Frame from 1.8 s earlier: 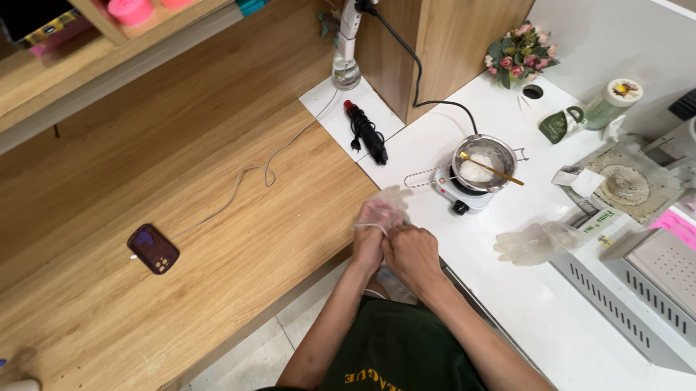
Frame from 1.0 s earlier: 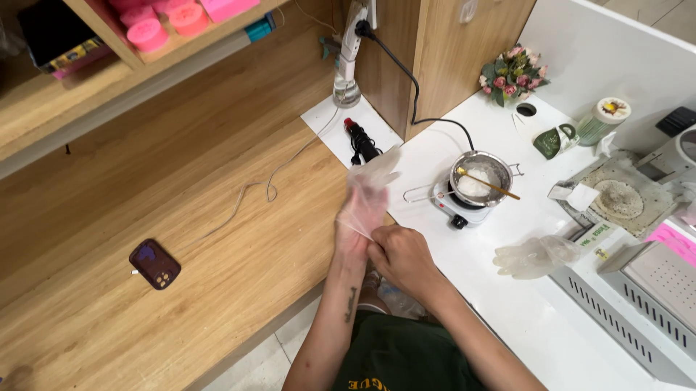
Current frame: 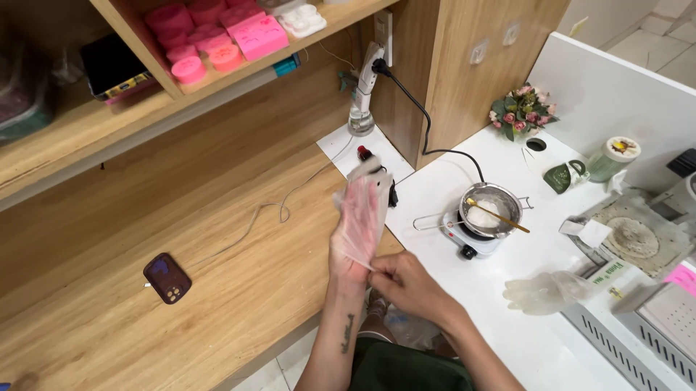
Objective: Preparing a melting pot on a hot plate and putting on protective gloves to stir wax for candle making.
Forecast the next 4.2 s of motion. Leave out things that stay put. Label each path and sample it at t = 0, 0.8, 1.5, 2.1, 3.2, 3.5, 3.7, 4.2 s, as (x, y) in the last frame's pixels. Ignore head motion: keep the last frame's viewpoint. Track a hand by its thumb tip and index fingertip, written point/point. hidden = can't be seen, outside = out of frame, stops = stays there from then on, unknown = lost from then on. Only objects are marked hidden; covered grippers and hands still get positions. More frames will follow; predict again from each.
left hand: (342, 205)/(354, 182) (408, 248)/(409, 229) (375, 222)/(398, 212) (346, 214)/(383, 193) (363, 194)/(383, 184) (332, 181)/(363, 155) (320, 180)/(356, 148) (312, 186)/(351, 154)
right hand: (374, 277)/(390, 287) (389, 253)/(394, 251) (369, 280)/(376, 260) (370, 260)/(377, 263) (364, 268)/(358, 265) (378, 250)/(381, 242) (386, 244)/(380, 260) (384, 243)/(368, 248)

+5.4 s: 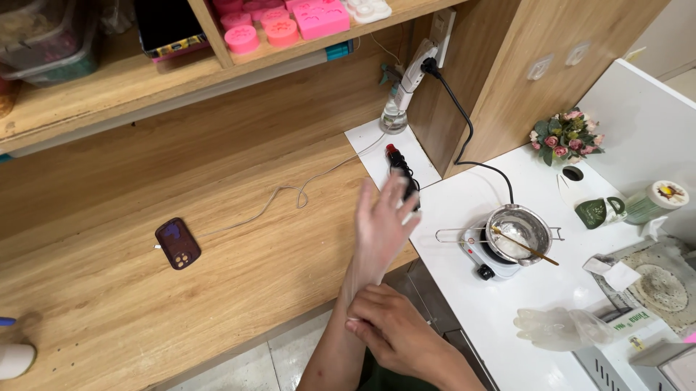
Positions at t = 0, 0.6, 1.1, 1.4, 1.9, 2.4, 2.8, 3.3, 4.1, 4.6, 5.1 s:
left hand: (367, 179)/(402, 170) (371, 191)/(419, 181) (433, 233)/(484, 238) (434, 230)/(488, 214) (413, 217)/(447, 183) (410, 219)/(447, 182) (411, 229)/(446, 189) (414, 225)/(448, 190) (434, 239)/(462, 196) (435, 240)/(460, 197) (451, 248)/(470, 194)
right hand: (349, 325)/(360, 323) (450, 250)/(452, 238) (464, 243)/(461, 238) (452, 246)/(456, 235) (453, 240)/(457, 239) (451, 237)/(451, 234) (453, 241)/(452, 240) (454, 237)/(452, 235) (461, 241)/(460, 245) (467, 234)/(462, 232) (468, 235)/(473, 239)

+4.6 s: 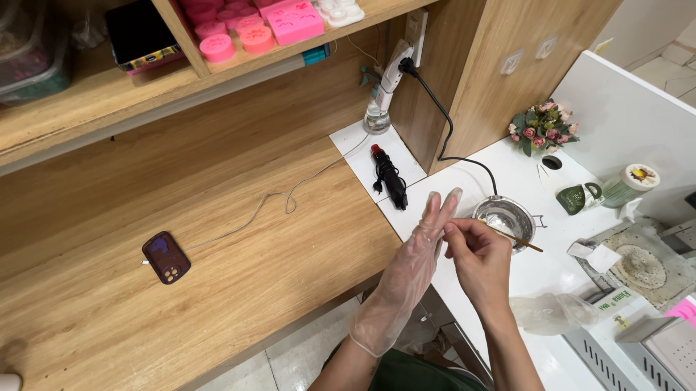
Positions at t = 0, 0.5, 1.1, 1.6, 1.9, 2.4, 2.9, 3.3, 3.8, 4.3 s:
left hand: (414, 233)/(437, 190) (427, 238)/(445, 185) (399, 222)/(439, 187) (393, 210)/(424, 181) (381, 214)/(407, 180) (383, 227)/(400, 175) (401, 230)/(417, 179) (372, 212)/(406, 174) (346, 207)/(387, 166) (352, 204)/(395, 165)
right hand: (448, 226)/(443, 224) (449, 227)/(454, 230) (456, 221)/(448, 217) (439, 236)/(438, 226) (439, 228)/(432, 227) (417, 237)/(412, 239) (447, 217)/(433, 217) (426, 235)/(418, 228) (429, 239)/(430, 250) (441, 236)/(431, 236)

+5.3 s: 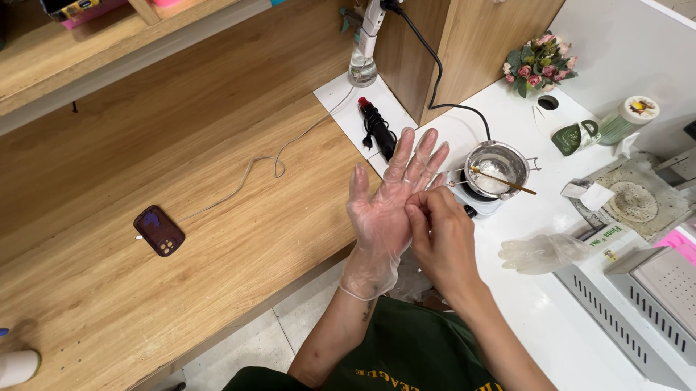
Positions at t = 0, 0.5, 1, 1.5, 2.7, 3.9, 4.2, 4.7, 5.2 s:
left hand: (354, 167)/(411, 129) (357, 165)/(404, 128) (374, 167)/(419, 131) (384, 168)/(428, 135) (366, 161)/(422, 135) (349, 153)/(404, 125) (403, 165)/(417, 136) (422, 173)/(406, 151) (433, 175)/(432, 152)
right hand: (409, 206)/(414, 204) (409, 220)/(413, 218) (418, 200)/(423, 197) (420, 206)/(423, 207) (445, 192)/(435, 190) (466, 187)/(460, 185) (395, 222)/(408, 214) (405, 222)/(415, 225) (444, 190)/(450, 165)

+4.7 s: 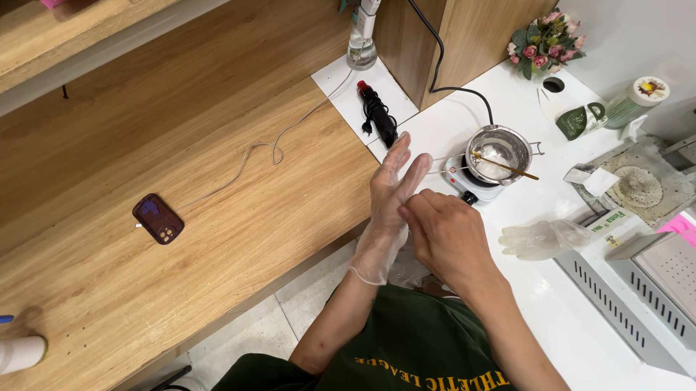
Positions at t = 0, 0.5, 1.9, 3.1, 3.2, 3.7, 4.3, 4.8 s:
clear disposable glove: (543, 239) (543, 239) (553, 236) (455, 237) (454, 237) (413, 224) (422, 217) (431, 201)
left hand: (423, 160)/(408, 138) (435, 162)/(434, 139) (408, 181)/(405, 209) (472, 228)/(465, 221) (472, 233)/(464, 220) (419, 222)/(415, 218) (409, 206)/(413, 208) (410, 197)/(408, 190)
right hand: (405, 212)/(415, 214) (446, 178)/(452, 152) (566, 232)/(565, 232) (467, 226)/(467, 222) (468, 230)/(465, 224) (476, 214)/(467, 213) (468, 204)/(460, 207) (458, 213)/(463, 209)

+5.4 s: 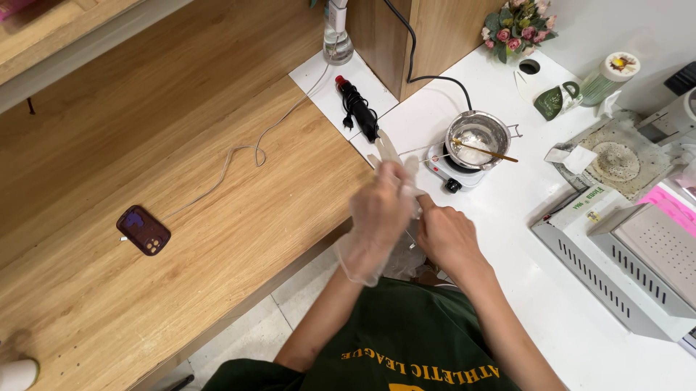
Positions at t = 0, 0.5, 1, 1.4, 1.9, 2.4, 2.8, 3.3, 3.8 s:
clear disposable glove: (400, 176) (428, 171) (412, 193) (442, 172) (459, 157) (486, 160) (447, 170) (465, 164) (464, 169)
left hand: (404, 175)/(402, 179) (434, 205)/(425, 199) (428, 200)/(425, 201) (433, 195)/(421, 194) (448, 204)/(437, 205) (492, 224)/(467, 242) (477, 193)/(459, 195) (495, 213)/(497, 213) (490, 218)/(495, 207)
right hand: (430, 224)/(422, 201) (452, 185)/(442, 160) (408, 183)/(396, 188) (468, 162)/(435, 165) (499, 158)/(458, 133) (527, 153)/(484, 134) (469, 162)/(436, 156) (492, 145)/(457, 131) (458, 149)/(448, 125)

